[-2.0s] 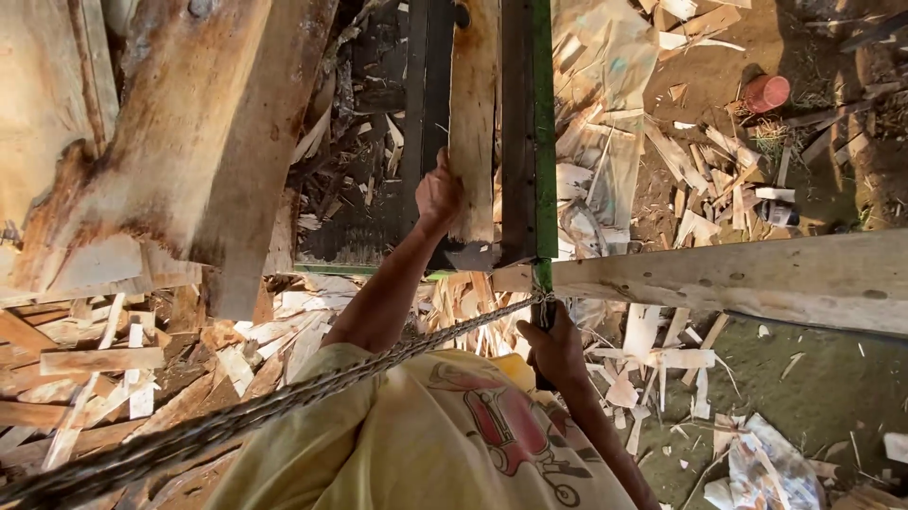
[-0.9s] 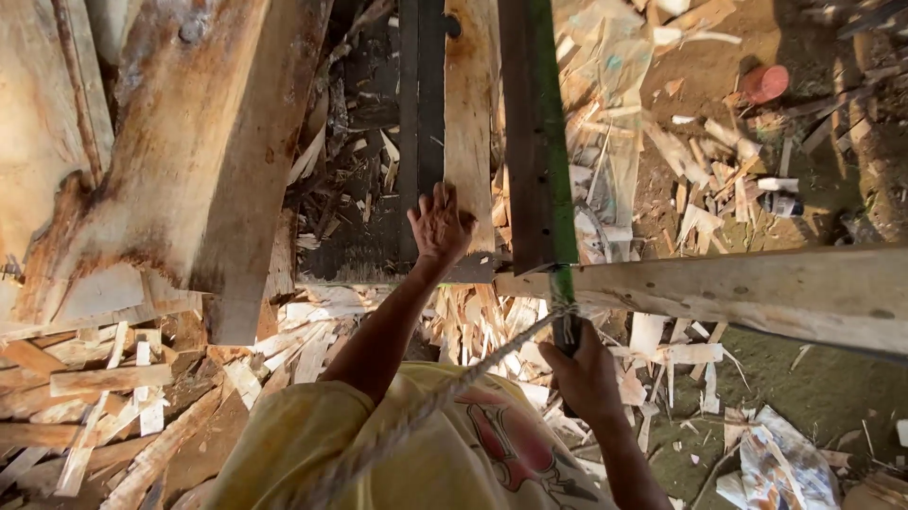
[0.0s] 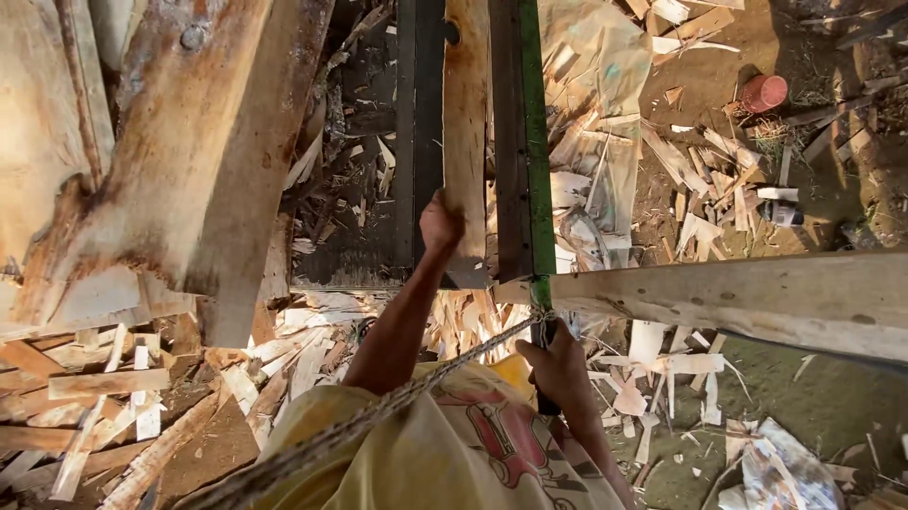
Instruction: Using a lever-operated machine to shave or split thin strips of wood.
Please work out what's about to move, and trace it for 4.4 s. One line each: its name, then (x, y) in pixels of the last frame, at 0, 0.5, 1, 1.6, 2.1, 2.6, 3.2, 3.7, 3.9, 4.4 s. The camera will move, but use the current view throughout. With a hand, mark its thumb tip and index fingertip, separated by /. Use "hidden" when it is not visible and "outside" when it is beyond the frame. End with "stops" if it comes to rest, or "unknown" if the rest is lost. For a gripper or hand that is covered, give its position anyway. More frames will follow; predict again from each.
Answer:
green cutter lever with blade and black handle: (529, 170) (535, 179) (535, 179) (535, 179) (535, 179) (543, 179) (532, 178) (542, 170) (569, 164) (534, 182)
narrow wood veneer strip with a knot hole: (467, 99) (404, 179) (280, 285) (399, 151) (476, 129) (465, 122) (470, 114) (479, 125) stops
left hand: (459, 208)/(445, 189) (321, 334)/(328, 283) (121, 425)/(171, 343) (368, 248)/(381, 240) (461, 289)/(445, 274) (455, 274)/(444, 248) (460, 248)/(449, 218) (589, 389)/(613, 357) (585, 379)/(608, 353) (531, 369)/(546, 344)
right hand: (520, 340)/(538, 338) (474, 323)/(497, 288) (394, 232)/(384, 207) (422, 142)/(425, 146) (547, 327)/(533, 319) (533, 342)/(549, 333) (525, 335)/(540, 327) (580, 356)/(560, 333) (581, 365)/(569, 344) (534, 358)/(542, 349)

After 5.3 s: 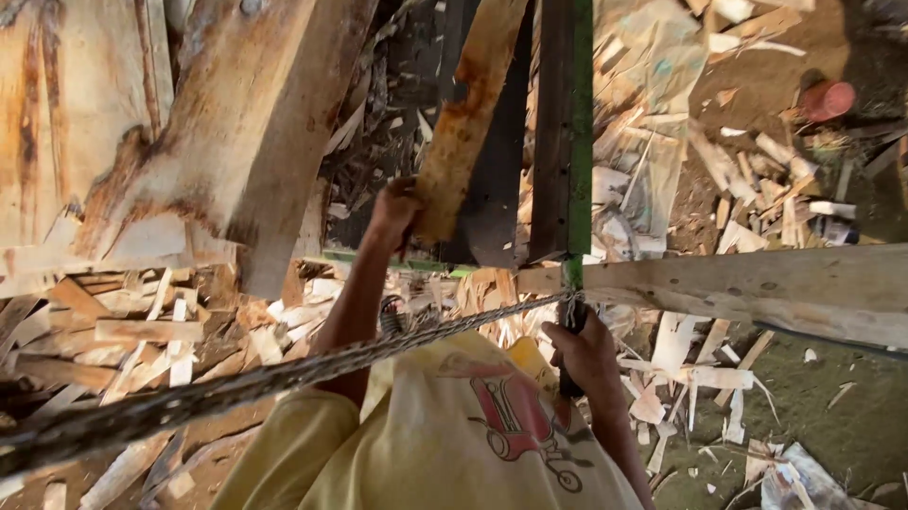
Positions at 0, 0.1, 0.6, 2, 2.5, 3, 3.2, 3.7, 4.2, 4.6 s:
green cutter lever with blade and black handle: (570, 156) (567, 161) (562, 155) (580, 173) (561, 168) (568, 159) (572, 167) (571, 179) (547, 182) (570, 173)
narrow wood veneer strip with a knot hole: (471, 99) (449, 117) (383, 156) (304, 154) (293, 141) (273, 66) (224, 196) (296, 151) (296, 134) (328, 154)
left hand: (419, 205)/(422, 186) (385, 218)/(392, 204) (369, 237)/(384, 239) (190, 147)/(160, 147) (232, 147)/(207, 145) (221, 13)/(247, 22) (315, 136)/(344, 128) (396, 143)/(421, 143) (399, 140)/(416, 139) (372, 79)/(371, 82)
right hand: (546, 328)/(557, 328) (544, 328)/(556, 328) (541, 331)/(553, 330) (556, 332)/(570, 323) (537, 328)/(553, 335) (546, 331)/(562, 335) (547, 330)/(563, 334) (553, 332)/(567, 323) (518, 320)/(526, 314) (546, 332)/(561, 340)

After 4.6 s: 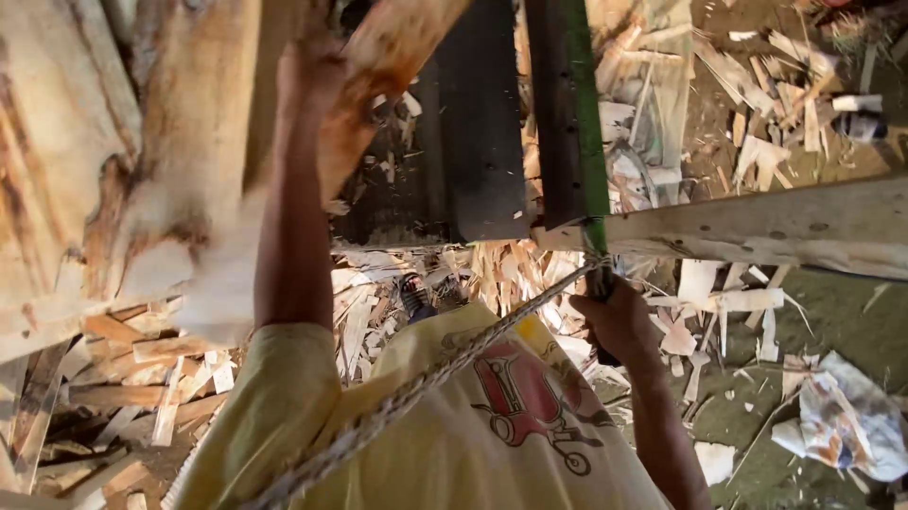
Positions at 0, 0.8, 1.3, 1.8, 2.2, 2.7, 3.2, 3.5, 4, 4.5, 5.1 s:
green cutter lever with blade and black handle: (576, 127) (561, 102) (582, 47) (574, 20) (556, 76) (576, 94) stops
narrow wood veneer strip with a knot hole: (312, 149) (383, 132) (225, 183) hidden hidden hidden hidden hidden hidden hidden hidden
wide wood veneer sheet with ragged bark edge: (206, 127) (206, 127) (206, 127) (206, 127) (190, 69) (206, 90) (265, 99) (289, 100) (349, 98) (333, 110) (389, 122)
left hand: (343, 54)/(343, 57) (401, 279)/(410, 269) (340, 285)/(331, 275) (13, 243)/outside (237, 249)/(244, 241) (273, 264)/(277, 242) (343, 312)/(314, 287) (331, 275)/(318, 239) (340, 251)/(341, 218) (306, 248)/(310, 228) (327, 238)/(335, 232)
right hand: (570, 299)/(586, 305) (560, 285)/(573, 277) (569, 274)/(581, 265) (578, 274)/(591, 267) (555, 282)/(590, 273) (419, 315)/(424, 284) (410, 262)/(424, 219) (398, 259)/(404, 212) (284, 275)/(295, 250) (418, 259)/(421, 245) (556, 294)/(555, 281)

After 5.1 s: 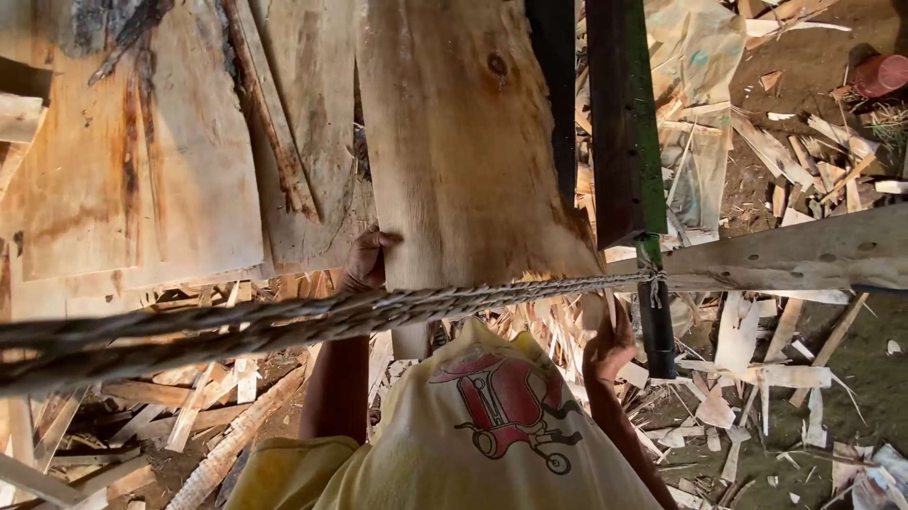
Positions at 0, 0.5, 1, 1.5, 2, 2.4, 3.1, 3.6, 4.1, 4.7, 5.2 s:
green cutter lever with blade and black handle: (634, 142) (634, 142) (634, 142) (639, 142) (631, 147) (626, 152) (592, 156) (633, 140) (632, 138) (637, 154) (632, 148)
wide wood veneer sheet with ragged bark edge: (461, 142) (510, 143) (531, 136) (531, 117) (533, 101) (536, 100) (536, 86) (529, 85) (509, 100) (386, 120) (403, 123)
left hand: (391, 240)/(398, 236) (432, 267)/(435, 249) (438, 230)/(443, 216) (459, 175)/(461, 165) (461, 162)/(469, 143) (460, 165)/(468, 142) (463, 173)/(463, 150) (457, 172)/(453, 147) (439, 178)/(437, 156) (480, 190)/(482, 184) (461, 174)/(460, 173)
right hand: (606, 311)/(604, 299) (634, 336)/(638, 317) (618, 348)/(624, 321) (642, 290)/(650, 280) (634, 294)/(648, 280) (632, 293)/(644, 282) (592, 307)/(605, 299) (633, 295)/(648, 297) (632, 290)/(644, 292) (641, 289)/(654, 288) (636, 286)/(651, 282)

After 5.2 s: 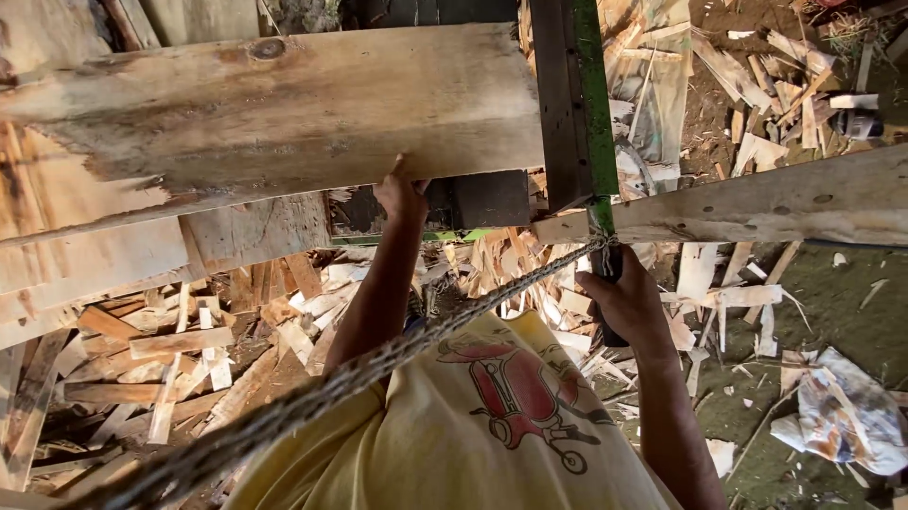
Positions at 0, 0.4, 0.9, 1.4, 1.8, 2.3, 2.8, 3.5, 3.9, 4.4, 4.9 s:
green cutter lever with blade and black handle: (583, 113) (572, 123) (573, 123) (543, 108) (570, 104) (570, 94) (585, 88) (600, 119) (593, 115) (585, 112) (569, 115)
wide wood veneer sheet with ragged bark edge: (305, 113) (306, 96) (311, 92) (299, 86) (278, 123) (315, 154) (194, 123) (300, 171) (266, 96) (347, 156) (332, 177)
left hand: (400, 154)/(400, 151) (407, 140)/(405, 142) (403, 143)/(392, 148) (402, 149)/(398, 155) (386, 166)/(388, 167) (319, 235)/(330, 231) (214, 196)/(213, 165) (218, 237)/(214, 219) (116, 213)/(130, 183) (366, 273)/(361, 238) (242, 304)/(226, 300)
right hand: (579, 276)/(596, 269) (566, 276)/(584, 271) (573, 281)/(594, 266) (540, 292)/(550, 274) (572, 286)/(586, 286) (571, 294)/(589, 290) (583, 291)/(600, 287) (591, 297)/(608, 298) (587, 296)/(606, 297) (587, 287)/(615, 281) (583, 287)/(593, 285)

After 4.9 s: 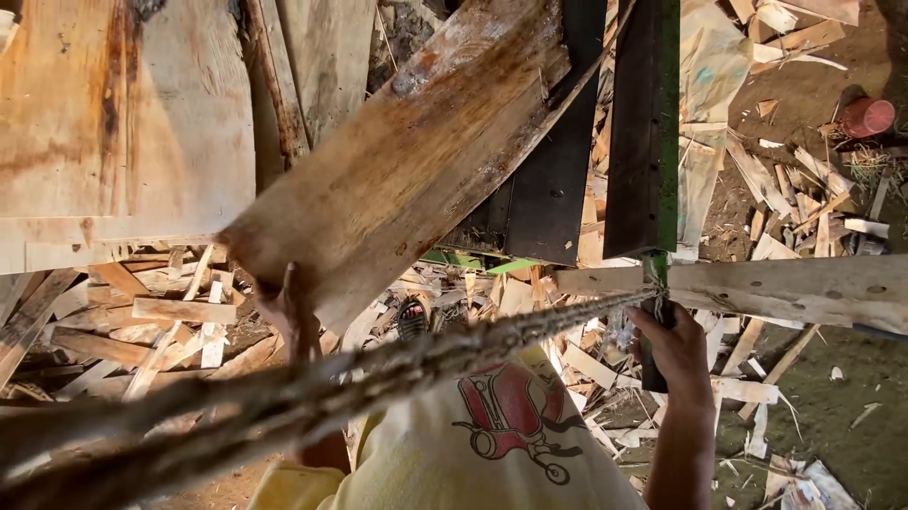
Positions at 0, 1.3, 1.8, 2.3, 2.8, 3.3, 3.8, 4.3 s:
green cutter lever with blade and black handle: (650, 149) (661, 169) (668, 170) (669, 156) (671, 161) (653, 167) (697, 163) (662, 148)
wide wood veneer sheet with ragged bark edge: (404, 163) (290, 181) (424, 118) (416, 116) (408, 93) (409, 108) (408, 113) (403, 122)
left hand: (294, 263)/(277, 256) outside (236, 91)/(217, 87) (419, 166)/(421, 168) (426, 151)/(404, 144) (427, 173)/(403, 172) (423, 177)/(391, 182) (418, 179)/(422, 181)
right hand: (632, 309)/(639, 311) (650, 319)/(657, 316) (653, 313)/(658, 309) (656, 307)/(659, 305) (646, 298)/(652, 297) (628, 297)/(637, 301) (674, 317)/(687, 302) (630, 314)/(638, 314)

